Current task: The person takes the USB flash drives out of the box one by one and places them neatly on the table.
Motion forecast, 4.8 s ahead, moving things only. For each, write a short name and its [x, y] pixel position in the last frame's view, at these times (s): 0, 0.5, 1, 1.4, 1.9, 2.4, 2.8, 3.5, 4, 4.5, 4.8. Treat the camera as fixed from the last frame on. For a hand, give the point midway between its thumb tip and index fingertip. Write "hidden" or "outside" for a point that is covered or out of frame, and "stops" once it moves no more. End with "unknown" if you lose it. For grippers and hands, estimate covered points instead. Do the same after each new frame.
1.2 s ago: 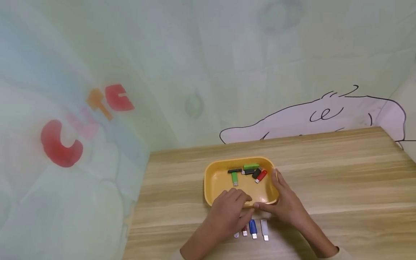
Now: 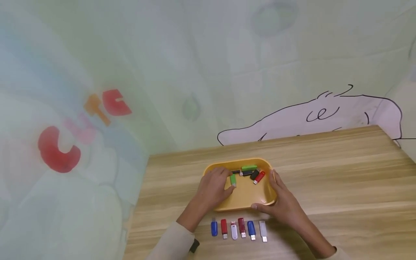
green USB flash drive: [233, 180] [233, 182] [234, 184] [232, 188] [233, 187] [232, 188] [229, 189] [224, 193] [220, 199] [217, 207] [215, 213]
left hand: [225, 180] [227, 180] [227, 184] [227, 187] [227, 186] [226, 186] [223, 186] [219, 190] [216, 198] [214, 205] [211, 211]

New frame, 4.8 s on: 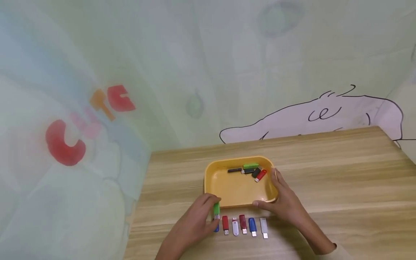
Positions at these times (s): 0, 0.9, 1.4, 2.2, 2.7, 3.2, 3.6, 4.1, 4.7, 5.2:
green USB flash drive: [216, 210] [214, 224] [214, 235] [216, 249] stops
left hand: [213, 208] [212, 222] [213, 234] [214, 248] [217, 251] [217, 250] [210, 240] [204, 218] [208, 197] [213, 190]

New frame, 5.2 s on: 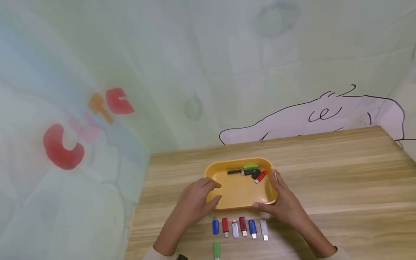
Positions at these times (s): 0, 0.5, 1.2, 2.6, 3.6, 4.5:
long black USB flash drive: [234, 172] [234, 172] [234, 172] [235, 176] [233, 184] [230, 184]
left hand: [213, 192] [217, 184] [224, 177] [226, 182] stops

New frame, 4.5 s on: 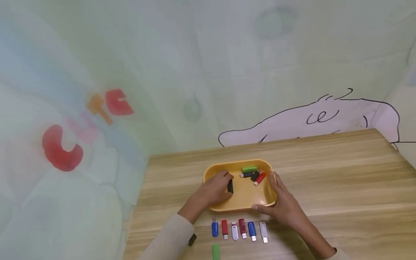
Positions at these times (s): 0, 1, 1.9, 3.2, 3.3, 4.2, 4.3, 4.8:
long black USB flash drive: [230, 186] [232, 192] [230, 211] [226, 243] [226, 244] [227, 254] stops
left hand: [225, 185] [226, 191] [225, 210] [223, 241] [223, 243] [226, 252] [226, 253] [226, 255]

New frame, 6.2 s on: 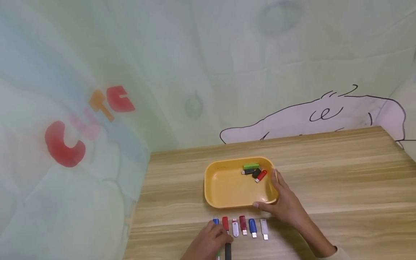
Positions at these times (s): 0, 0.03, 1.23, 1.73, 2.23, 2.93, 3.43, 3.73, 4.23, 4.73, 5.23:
black USB flash drive with silver plug: [248, 171] [248, 171] [248, 171] [248, 171] [248, 171] [251, 172] [250, 174] [249, 176] [245, 179] [244, 181] [244, 185]
left hand: [228, 250] [228, 249] [232, 198] [234, 184] [237, 180] [241, 179] [242, 179] [240, 182] [236, 190] [237, 184] [238, 184]

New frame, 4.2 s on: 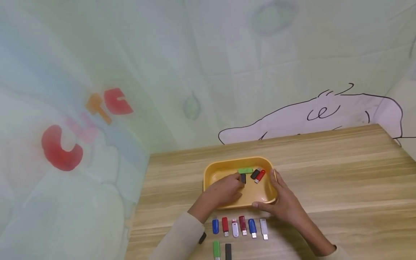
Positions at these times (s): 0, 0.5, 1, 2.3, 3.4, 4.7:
black USB flash drive with silver plug: [243, 178] [243, 181] [243, 185] [241, 188] [239, 198] [234, 224]
left hand: [235, 190] [236, 184] [237, 184] [235, 187] [233, 198] [229, 224]

